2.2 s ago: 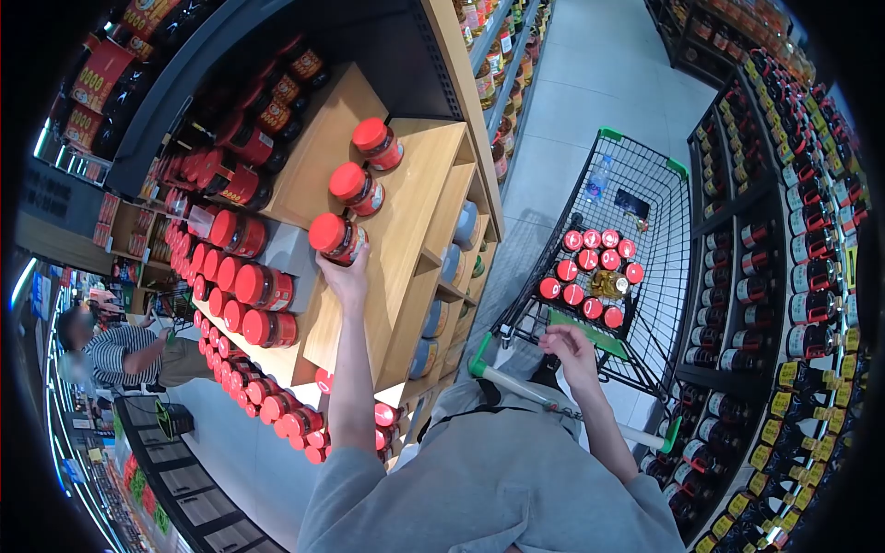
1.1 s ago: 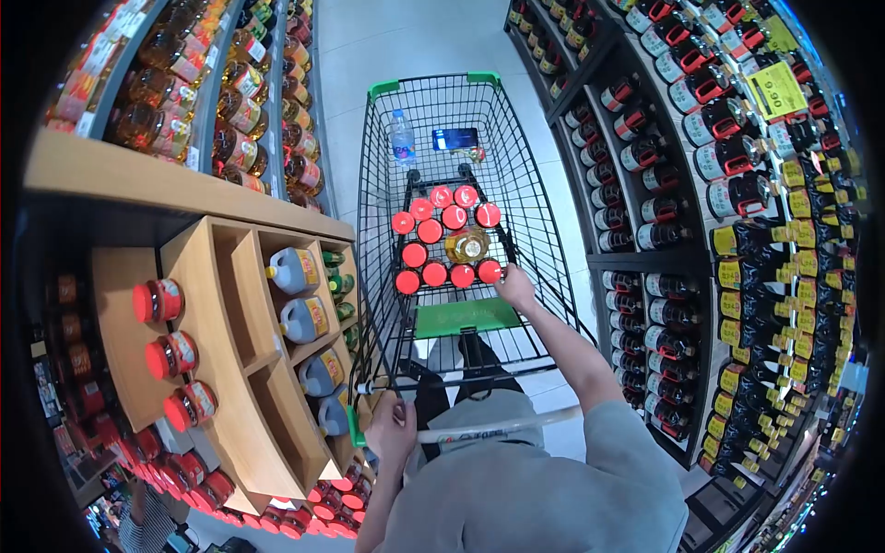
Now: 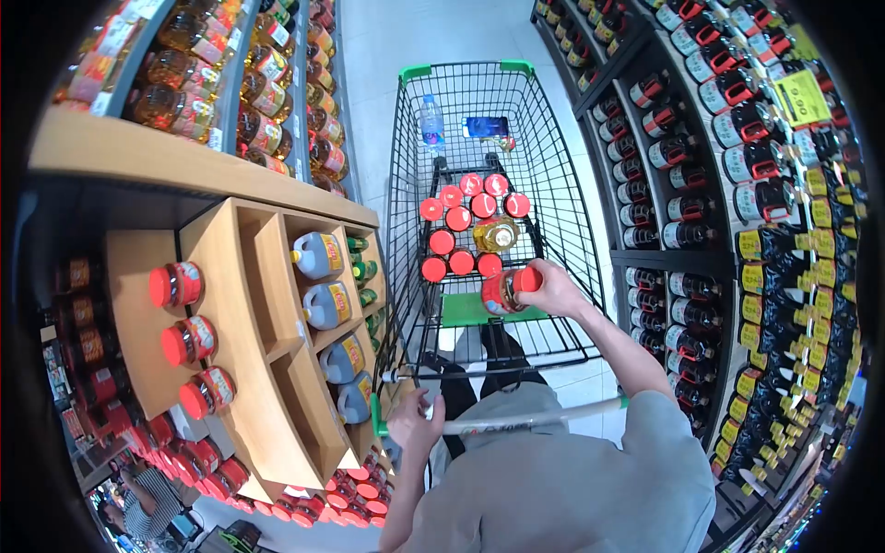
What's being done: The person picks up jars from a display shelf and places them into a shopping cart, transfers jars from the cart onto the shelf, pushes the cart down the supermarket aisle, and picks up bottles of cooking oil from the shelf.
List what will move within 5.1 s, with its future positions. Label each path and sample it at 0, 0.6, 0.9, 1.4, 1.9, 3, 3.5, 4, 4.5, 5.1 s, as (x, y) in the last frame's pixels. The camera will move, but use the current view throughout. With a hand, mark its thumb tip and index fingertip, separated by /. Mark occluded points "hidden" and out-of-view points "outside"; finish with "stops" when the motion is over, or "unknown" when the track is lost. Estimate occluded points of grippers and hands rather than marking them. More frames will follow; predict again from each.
shopping cart with green trim: (477, 235) (471, 240) (471, 240) (471, 240) (471, 240) (471, 240) (482, 249) (488, 217) (483, 201) (488, 229)
red-lidded sauce jar: (509, 290) (409, 470) (387, 480) (375, 482) (236, 451) (227, 436) stops
red-lidded sauce jar: (516, 206) (516, 206) (516, 206) (516, 206) (516, 206) (516, 206) (516, 206) (516, 206) (514, 202) (519, 250)
left hand: (438, 396)/(427, 393) (379, 489)/(414, 442) (353, 506)/(397, 448) (400, 501)/(379, 441) (253, 444)/(227, 446) (260, 453)/(239, 469) (439, 407)/(431, 409) (429, 396)/(424, 399) (429, 397)/(423, 396) (434, 396)/(427, 389)
right hand: (520, 299)/(530, 272) (405, 469)/(419, 425) (368, 474)/(388, 436) (347, 492)/(348, 449) (393, 442)/(388, 409) (450, 401)/(454, 381) (519, 339)/(532, 328) (531, 237)/(533, 215) (519, 212)/(512, 194) (536, 260)/(536, 219)

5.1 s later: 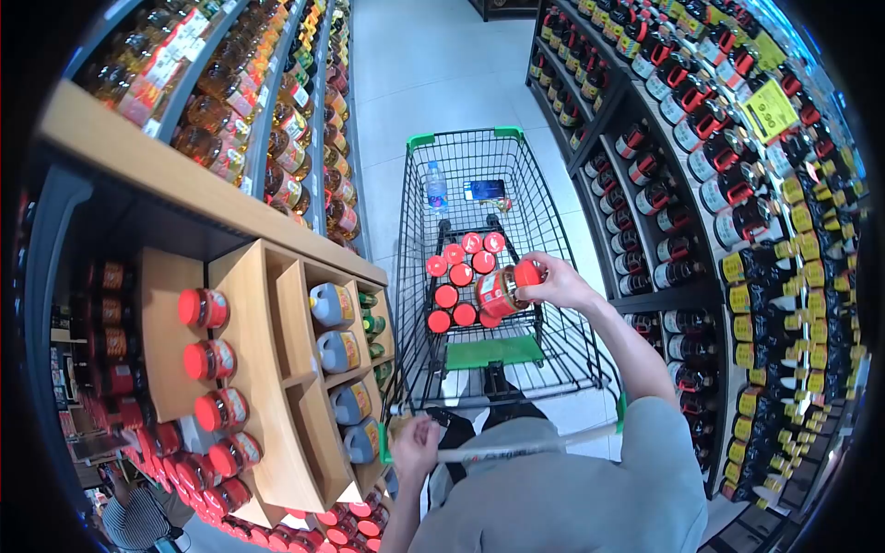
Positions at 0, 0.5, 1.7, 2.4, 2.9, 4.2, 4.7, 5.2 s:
shopping cart with green trim: (484, 276) (452, 310) (452, 310) (452, 310) (452, 310) (452, 310) (452, 310) (461, 307)
red-lidded sauce jar: (507, 289) (404, 469) (355, 471) (256, 501) stops
left hand: (435, 423)/(429, 418) (415, 501)/(379, 451) (384, 500)/(347, 449) (266, 491)/(249, 502) (276, 489)/(254, 501) (280, 488)/(257, 501) (279, 488)/(254, 501) (383, 479)/(373, 467)
right hand: (522, 296)/(522, 263) (432, 472)/(406, 412) (372, 486)/(348, 436) (413, 445)/(407, 425) (420, 443)/(416, 429) (425, 443)/(421, 430) (431, 445)/(429, 433) (498, 441)/(509, 441)

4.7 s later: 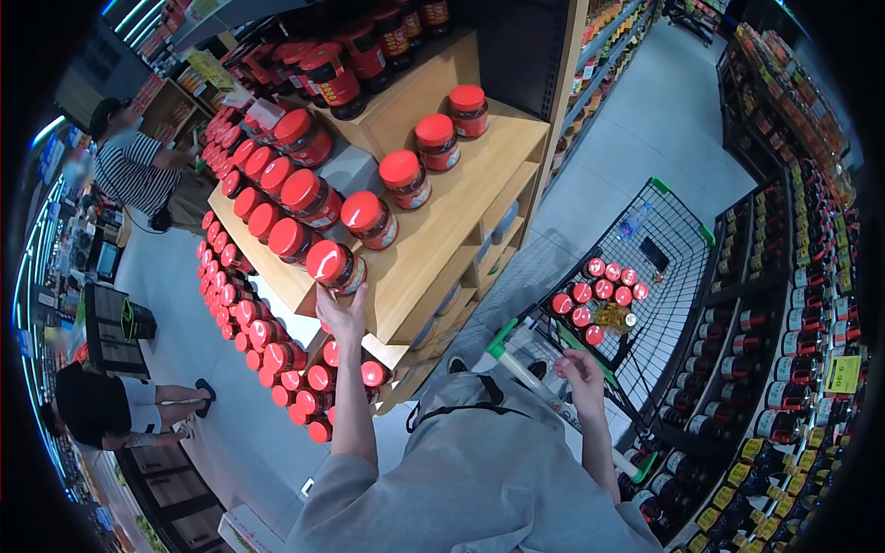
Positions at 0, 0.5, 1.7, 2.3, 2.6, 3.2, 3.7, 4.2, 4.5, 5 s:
shopping cart with green trim: (615, 297) (646, 300) (582, 287) (647, 305) (665, 307) (695, 344) (684, 368) (703, 312) (735, 267) (755, 219)
left hand: (365, 287)/(319, 275) (518, 353)/(520, 337) (554, 367)/(538, 361) (562, 353)/(542, 357) (558, 358)/(541, 361) (551, 380)/(536, 380) (547, 380)/(532, 379) (566, 351)/(553, 351) (590, 316)/(577, 318) (625, 258)/(612, 260)
right hand: (564, 361)/(564, 353) (587, 405)/(590, 412) (593, 405)/(594, 423) (597, 410)/(603, 424) (594, 414)/(598, 427) (600, 441)/(605, 452) (603, 443)/(604, 460) (622, 418)/(623, 431) (647, 384)/(650, 396) (681, 321)/(685, 333)

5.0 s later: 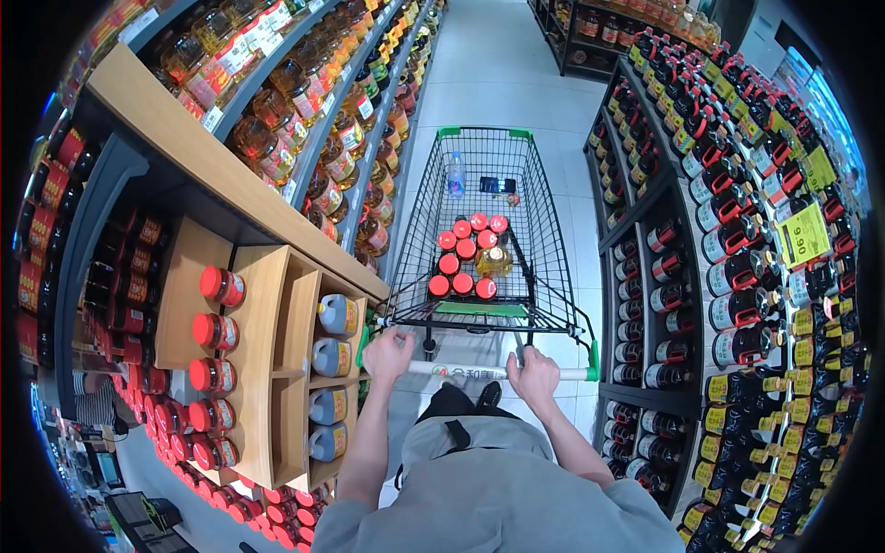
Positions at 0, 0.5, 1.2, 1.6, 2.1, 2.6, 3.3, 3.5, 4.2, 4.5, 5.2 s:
shopping cart with green trim: (484, 242) (472, 196) (451, 148) (453, 132) (450, 114) (449, 108) (447, 115) (446, 114) (449, 113) (449, 111) (457, 104)
red-capped cooking oil bottle: (281, 122) (281, 122) (281, 122) (281, 122) (281, 122) (281, 122) (281, 122) (281, 122) (272, 125) (272, 123) (321, 49)
left hand: (410, 334)/(403, 339) (414, 267)/(408, 274) (412, 194)/(406, 205) (411, 167)/(406, 177) (411, 145)/(405, 153) (411, 133)/(409, 138) (294, 150)/(265, 150) (292, 148)/(266, 146) (266, 119)/(258, 136) (268, 121)/(257, 134) (311, 53)/(297, 52)
right hand: (513, 356)/(526, 364) (516, 282)/(528, 292) (505, 207)/(518, 216) (499, 176)/(511, 185) (490, 155)/(506, 164) (491, 144)/(507, 153) (494, 144)/(510, 155) (493, 144)/(508, 154) (493, 141)/(506, 152) (492, 141)/(506, 150) (416, 89)/(409, 94)

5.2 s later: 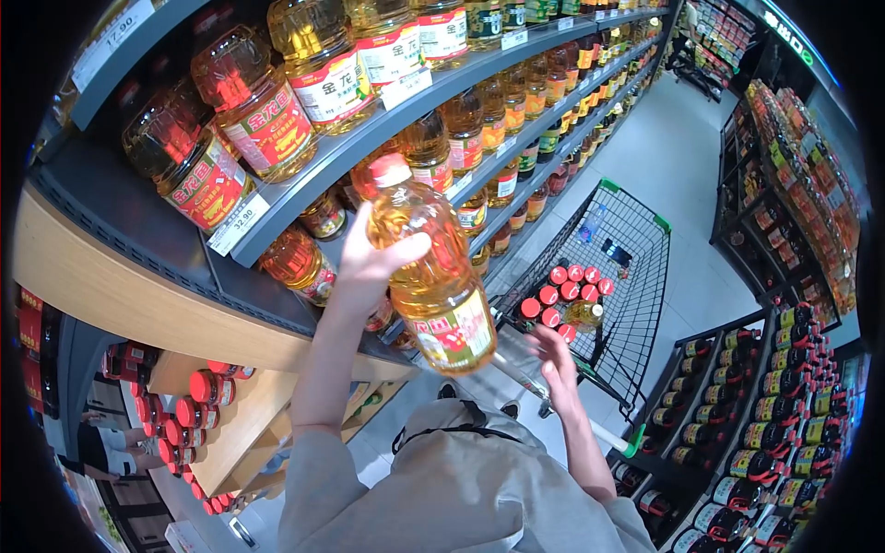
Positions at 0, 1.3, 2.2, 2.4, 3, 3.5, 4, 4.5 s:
shopping cart with green trim: (588, 290) (588, 290) (588, 290) (588, 290) (608, 281) (610, 275) (611, 266) (612, 257)
red-capped cooking oil bottle: (431, 276) (487, 350) (557, 374) (635, 328) (618, 326) (605, 338) (597, 341) (639, 251)
left hand: (422, 237)/(408, 195) (497, 390)/(507, 288) (521, 392)/(557, 321) (531, 360)/(533, 331) (527, 349)/(523, 345) (525, 348)/(525, 343) (536, 333)/(532, 333) (560, 298)/(551, 304)
right hand: (543, 365)/(540, 326) (491, 414)/(529, 347) (555, 391)/(580, 377) (652, 318)/(650, 317) (620, 315)/(621, 321) (603, 332)/(606, 332) (597, 349)/(599, 355) (642, 346)/(642, 345)

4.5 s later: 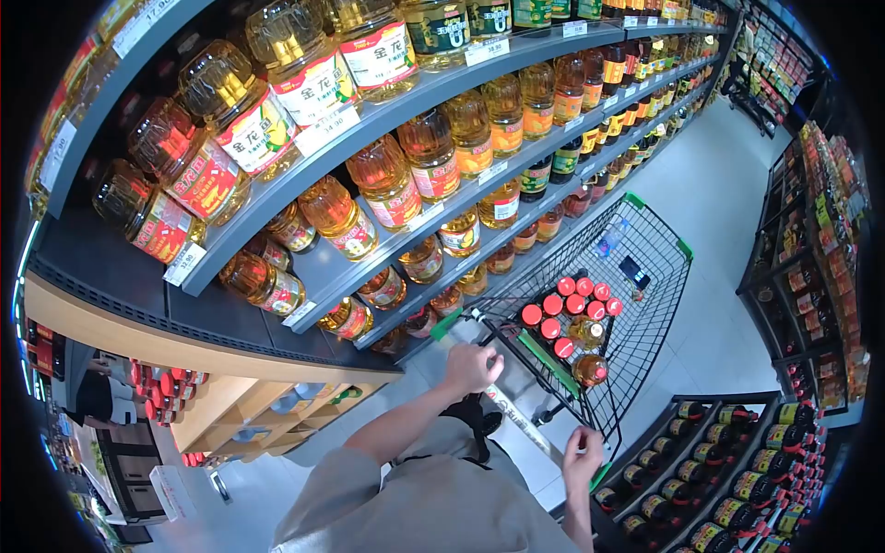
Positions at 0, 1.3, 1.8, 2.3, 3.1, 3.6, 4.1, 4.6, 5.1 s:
shopping cart with green trim: (588, 315) (643, 223) (661, 203) (670, 190) (674, 171) (668, 167) (673, 158) stops
left hand: (499, 358)/(490, 362) (612, 241)/(602, 246) (634, 216)/(624, 222) (646, 197)/(637, 203) (656, 179)/(649, 183) (657, 176)/(650, 182) (658, 174)/(651, 179) (658, 171)/(653, 173) (581, 78)/(556, 71)
right hand: (577, 433)/(579, 431) (672, 300)/(671, 321) (688, 271)/(689, 291) (697, 247)/(699, 266) (703, 232)/(706, 248) (703, 226)/(707, 241) (677, 200)/(684, 217) stops

